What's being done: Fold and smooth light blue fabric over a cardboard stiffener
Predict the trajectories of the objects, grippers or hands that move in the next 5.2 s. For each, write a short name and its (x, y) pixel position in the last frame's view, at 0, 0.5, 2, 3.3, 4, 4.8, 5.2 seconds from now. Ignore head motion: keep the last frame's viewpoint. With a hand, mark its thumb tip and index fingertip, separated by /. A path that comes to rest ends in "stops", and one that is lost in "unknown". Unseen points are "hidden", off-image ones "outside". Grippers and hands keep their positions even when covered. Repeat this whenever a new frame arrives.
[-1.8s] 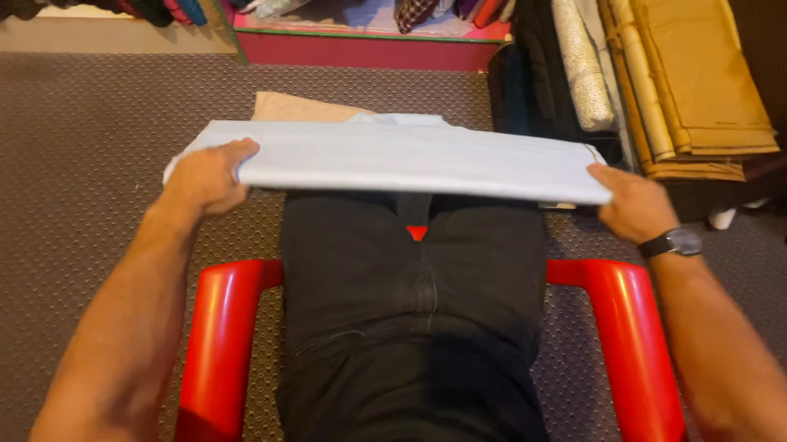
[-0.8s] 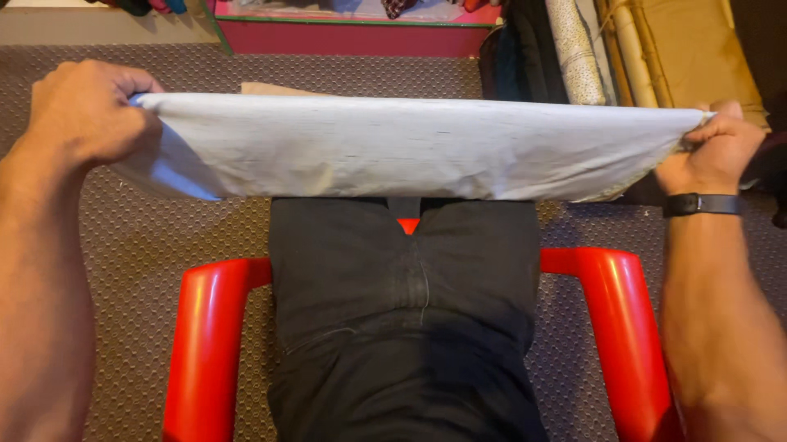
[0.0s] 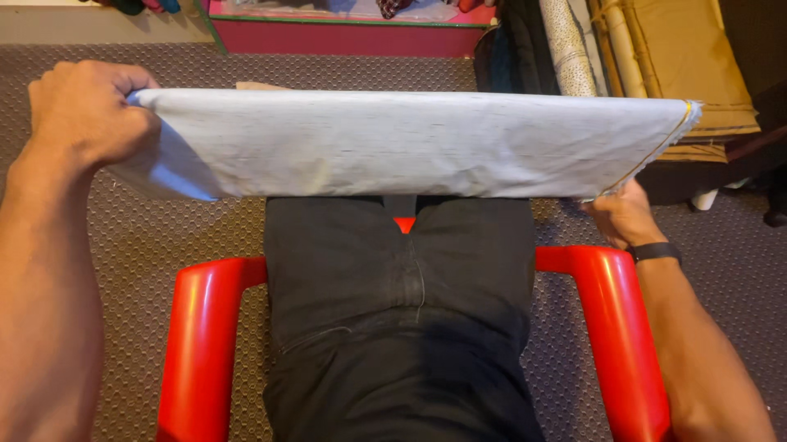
light blue fabric bolt: (400, 144) (394, 138) (381, 162) (389, 157) (385, 158) (403, 136) (404, 143)
left hand: (131, 125)/(159, 106) (195, 101)/(174, 90) (159, 211)/(160, 165) (185, 162)/(171, 158) (182, 215)/(173, 169) (125, 121)/(150, 114) (121, 119)/(137, 89)
right hand: (586, 203)/(592, 169) (572, 207)/(582, 180) (575, 224)/(577, 159) (596, 202)/(590, 186) (610, 226)/(617, 199) (671, 139)/(663, 115) (665, 143)/(694, 109)

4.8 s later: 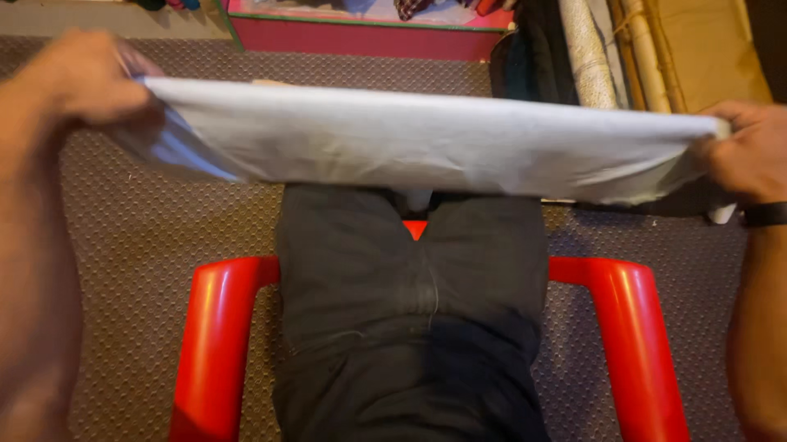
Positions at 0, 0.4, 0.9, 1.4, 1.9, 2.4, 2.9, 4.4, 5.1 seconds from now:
light blue fabric bolt: (418, 140) (419, 147) (391, 144) (410, 146) (421, 150) (400, 162) (419, 139) (406, 166) (413, 149)
left hand: (144, 117)/(168, 110) (140, 115)/(157, 86) (129, 120)/(112, 107) (186, 179)/(181, 147) (186, 219)/(180, 191) (191, 221)/(157, 142) (145, 128)/(153, 112) (177, 208)/(163, 154) (213, 113)/(223, 108)
right hand: (691, 152)/(683, 126) (684, 155)/(716, 121) (609, 215)/(622, 204) (607, 212)/(616, 189) (618, 220)/(619, 206) (620, 218)/(635, 167) (688, 151)/(677, 130) (619, 225)/(619, 189) (649, 147)/(633, 131)

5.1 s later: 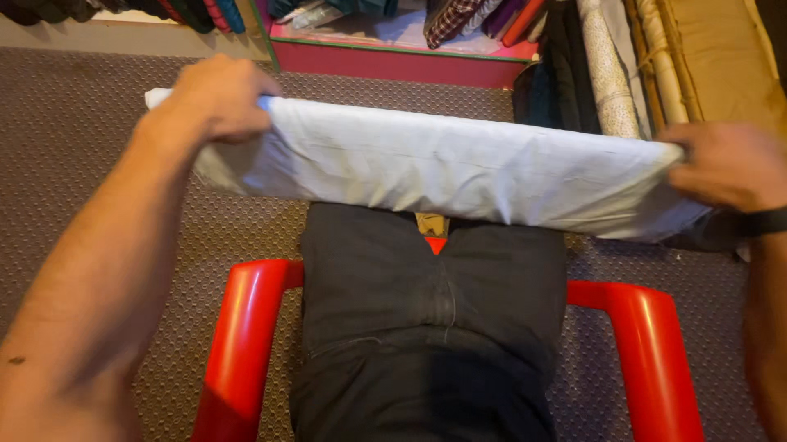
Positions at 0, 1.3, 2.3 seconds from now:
left hand: (264, 122)/(272, 118) (226, 147)/(223, 156) (305, 149)/(251, 136)
right hand: (675, 174)/(659, 157) (641, 200)/(636, 202) (558, 177)/(590, 164)

